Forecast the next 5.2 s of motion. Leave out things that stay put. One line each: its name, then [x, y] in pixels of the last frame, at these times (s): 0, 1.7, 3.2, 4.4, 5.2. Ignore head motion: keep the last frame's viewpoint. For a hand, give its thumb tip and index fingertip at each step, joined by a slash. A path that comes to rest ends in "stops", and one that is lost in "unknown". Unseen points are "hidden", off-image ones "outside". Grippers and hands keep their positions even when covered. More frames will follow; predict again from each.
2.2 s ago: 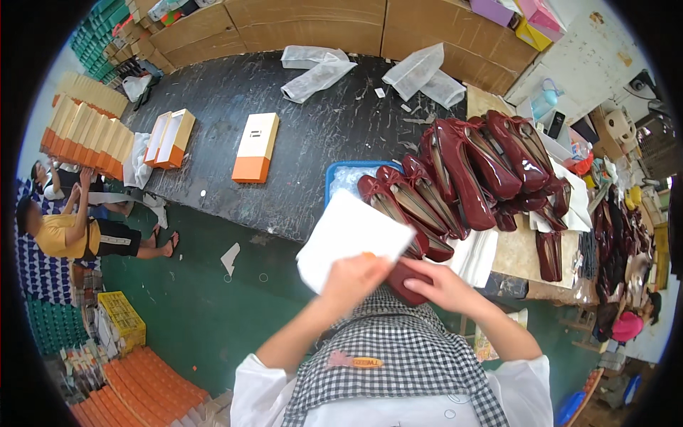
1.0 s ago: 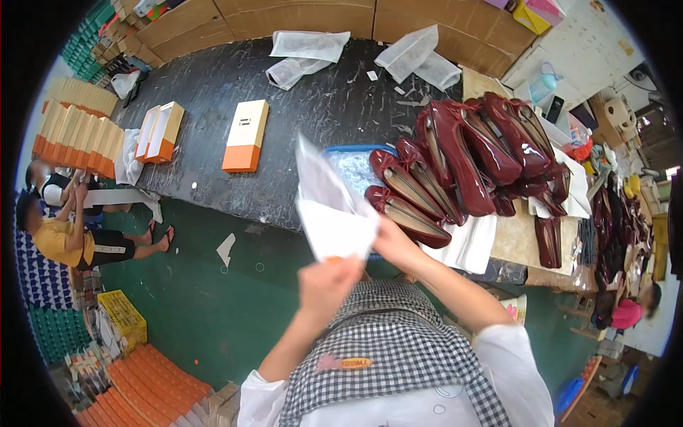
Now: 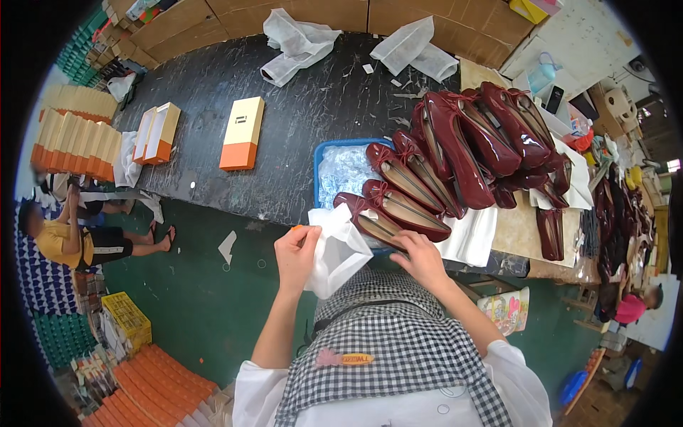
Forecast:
stack of white fabric bags: [335, 251] [331, 222] [375, 218] [353, 196] [334, 210]
burgundy ballet flat: [407, 211] [375, 267] hidden hidden hidden
burgundy ballet flat: [406, 179] [406, 179] [406, 179] [435, 63] hidden
burgundy ballet flat: hidden hidden [469, 154] [469, 154] [420, 216]
white fabric shoe bag: hidden hidden [374, 226] [435, 62] [418, 95]
left hand: [319, 227]/[320, 230] [356, 238]/[354, 236] [351, 201]/[357, 204] [352, 185]/[355, 189] [351, 184]/[351, 184]
right hand: [395, 253]/[395, 238] [396, 277]/[395, 264] [416, 221]/[423, 217] [384, 183]/[383, 168] [466, 260]/[466, 240]

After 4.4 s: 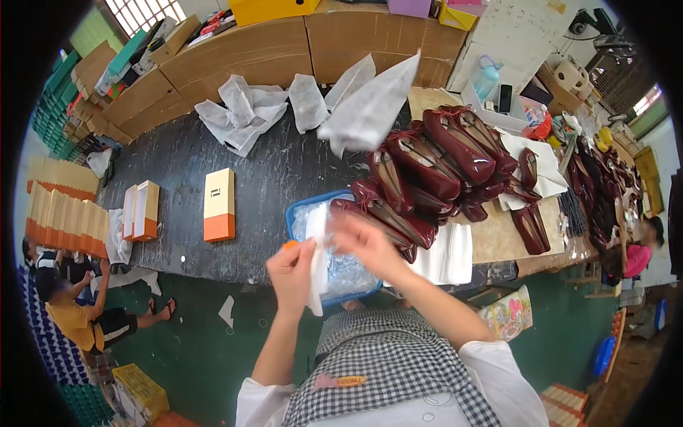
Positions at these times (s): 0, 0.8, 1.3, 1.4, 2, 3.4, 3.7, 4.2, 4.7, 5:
stack of white fabric bags: [317, 256] [307, 269] [321, 255] [328, 272] [304, 251] [280, 265] [291, 298] [247, 272] hidden hidden
burgundy ballet flat: [371, 224] [373, 266] [372, 94] [376, 96] [389, 101] stops
burgundy ballet flat: [395, 213] [395, 213] [395, 213] [395, 213] [362, 290] hidden hidden hidden hidden hidden
burgundy ballet flat: hidden [384, 214] [384, 214] [384, 214] [384, 214] [272, 183] hidden hidden hidden hidden
burgundy ballet flat: hidden hidden hidden hidden [346, 239] [346, 239] [346, 239] [346, 276] [251, 149] [269, 128]
white fabric shoe bag: [370, 107] [366, 140] stops
white fabric shoe bag: hidden [321, 271] [383, 92] [392, 95] stops
white fabric shoe bag: hidden hidden hidden hidden hidden hidden [302, 295] [254, 267] [255, 138] [254, 119]
left hand: [314, 247]/[317, 249] [316, 244]/[317, 243] [316, 250]/[320, 253] [304, 255]/[309, 259] [310, 258]/[309, 256] [286, 279]/[284, 271] [260, 275]/[266, 284] [287, 259]/[287, 259] [293, 278]/[287, 265] [403, 287]/[400, 280]
right hand: [341, 238]/[338, 225] [431, 288]/[426, 270] [340, 255]/[338, 251] [361, 250]/[363, 244] [401, 293]/[392, 271] [304, 231]/[295, 219] [318, 283]/[319, 276] [399, 288]/[380, 259] [278, 242]/[270, 217] [442, 268]/[438, 262]

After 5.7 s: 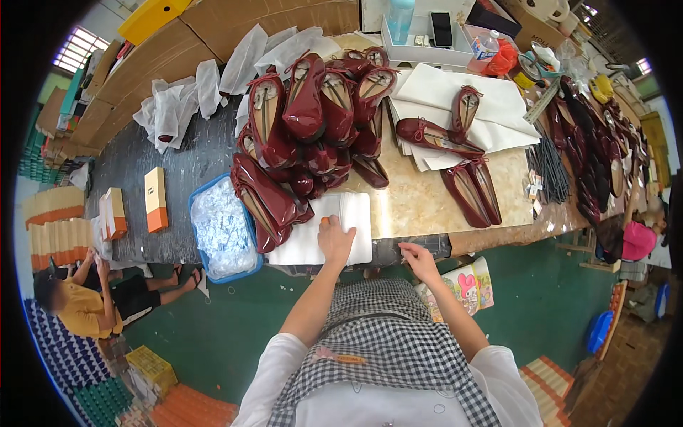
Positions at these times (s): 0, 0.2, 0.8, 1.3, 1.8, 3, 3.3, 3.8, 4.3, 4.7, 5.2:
stack of white fabric bags: [326, 226] [326, 227] [327, 232] [298, 227] [212, 282] [219, 309] [258, 273] [171, 269] [193, 249] [201, 242] [183, 240]
burgundy ballet flat: hidden hidden hidden hidden hidden [264, 188] [264, 188] [264, 188] [264, 188] [239, 194] [201, 205]
left hand: [354, 229]/[336, 220] [359, 229]/[340, 217] [351, 212]/[348, 216] [286, 217]/[292, 220] [186, 302]/[196, 292] [199, 318]/[212, 309] [258, 280]/[265, 279] [155, 279]/[161, 283] [185, 237]/[186, 236] [187, 226]/[187, 228] [174, 230]/[173, 228]
right hand: [405, 252]/[401, 244] [407, 247]/[404, 242] [406, 245]/[401, 238] [397, 246]/[391, 238] [344, 258]/[330, 235] [352, 215]/[343, 203] [275, 284]/[274, 277] [200, 258]/[200, 253] [298, 208]/[293, 190] [255, 222]/[253, 201] [236, 236]/[218, 231]

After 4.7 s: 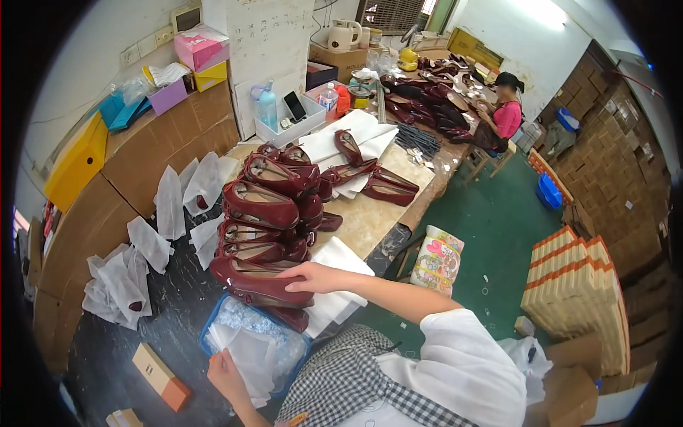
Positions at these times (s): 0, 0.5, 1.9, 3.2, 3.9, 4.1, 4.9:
stack of white fabric bags: [248, 358] [232, 365] [233, 376] [212, 388] [212, 388] [211, 388] [203, 378]
burgundy ballet flat: [261, 280] [237, 305] hidden hidden hidden hidden hidden
burgundy ballet flat: [259, 205] [259, 205] [238, 205] [254, 365] [249, 359] [250, 359] [165, 346]
left hand: [225, 353]/[224, 356] [214, 363]/[211, 365] [212, 380]/[218, 383] [201, 381]/[206, 383] [201, 377]/[205, 379] [201, 377]/[206, 380] [218, 391]/[221, 392]
right hand: [289, 289]/[275, 279] [289, 300]/[267, 316] [257, 233]/[251, 217] [281, 360]/[270, 352] [279, 357]/[267, 349] [281, 357]/[269, 350] [189, 351]/[181, 344]

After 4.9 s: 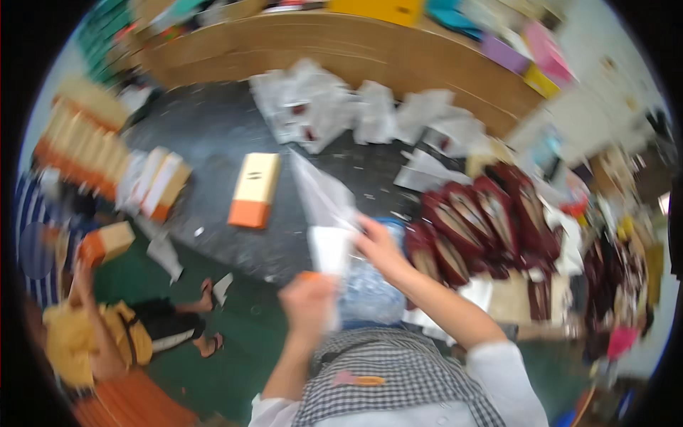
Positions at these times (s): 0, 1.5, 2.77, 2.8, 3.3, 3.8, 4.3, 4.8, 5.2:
stack of white fabric bags: [330, 262] [348, 266] [357, 283] [357, 283] [333, 270] [321, 281] [356, 282] [350, 282] [335, 276]
burgundy ballet flat: hidden [465, 229] [450, 265] [450, 265] [397, 303] [269, 96] hidden hidden hidden
burgundy ballet flat: hidden hidden [452, 225] [452, 225] [452, 225] [452, 225] [444, 229] [435, 245] [387, 309]
white fabric shoe bag: [323, 192] [257, 98] [257, 98] [257, 98] [257, 98] hidden hidden hidden hidden
left hand: [327, 284]/[329, 288] [348, 250]/[343, 251] [346, 271]/[341, 269] [347, 271]/[342, 269] [341, 273]/[336, 275] [298, 270]/[303, 279] [347, 277]/[342, 276] [342, 274]/[337, 274] [359, 296]/[355, 296]
right hand: [349, 232]/[344, 217] [472, 323]/[463, 291] [478, 300]/[447, 296] [479, 302]/[447, 298] [417, 341]/[410, 309] [326, 278]/[325, 274] [450, 246]/[452, 237] [476, 272]/[451, 264] [401, 317]/[400, 306]

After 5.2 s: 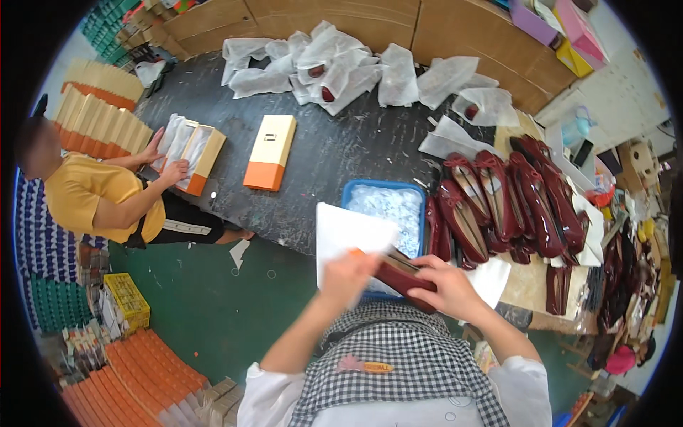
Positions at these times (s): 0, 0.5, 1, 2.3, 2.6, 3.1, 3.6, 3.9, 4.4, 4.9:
stack of white fabric bags: [350, 237] [344, 242] [369, 249] [347, 223] [372, 237] [364, 243] [372, 240] [366, 230] [343, 239] [377, 251]
burgundy ballet flat: [461, 219] [461, 219] [456, 236] [320, 41] hidden hidden hidden hidden hidden hidden
burgundy ballet flat: hidden hidden [505, 196] [505, 196] [504, 191] [502, 212] [475, 232] [406, 275] [309, 53] hidden
burgundy ballet flat: hidden hidden hidden hidden hidden hidden [504, 207] [504, 207] [504, 207] [522, 234]
left hand: [373, 261]/[369, 260] [320, 228]/[323, 237] [365, 232]/[359, 232] [307, 212]/[309, 228] [353, 220]/[347, 226] [372, 228]/[366, 230] [363, 223]/[357, 222] [377, 259]/[372, 259] [321, 220]/[325, 229] [387, 243]/[381, 242]
right hand: [415, 289]/[415, 276] [373, 235]/[374, 233] [480, 259]/[472, 249] [332, 222]/[332, 212] [495, 219]/[501, 212] [532, 254]/[524, 240] [503, 291]/[502, 276] [410, 276]/[409, 266] [403, 237]/[404, 231] [530, 283]/[524, 251]

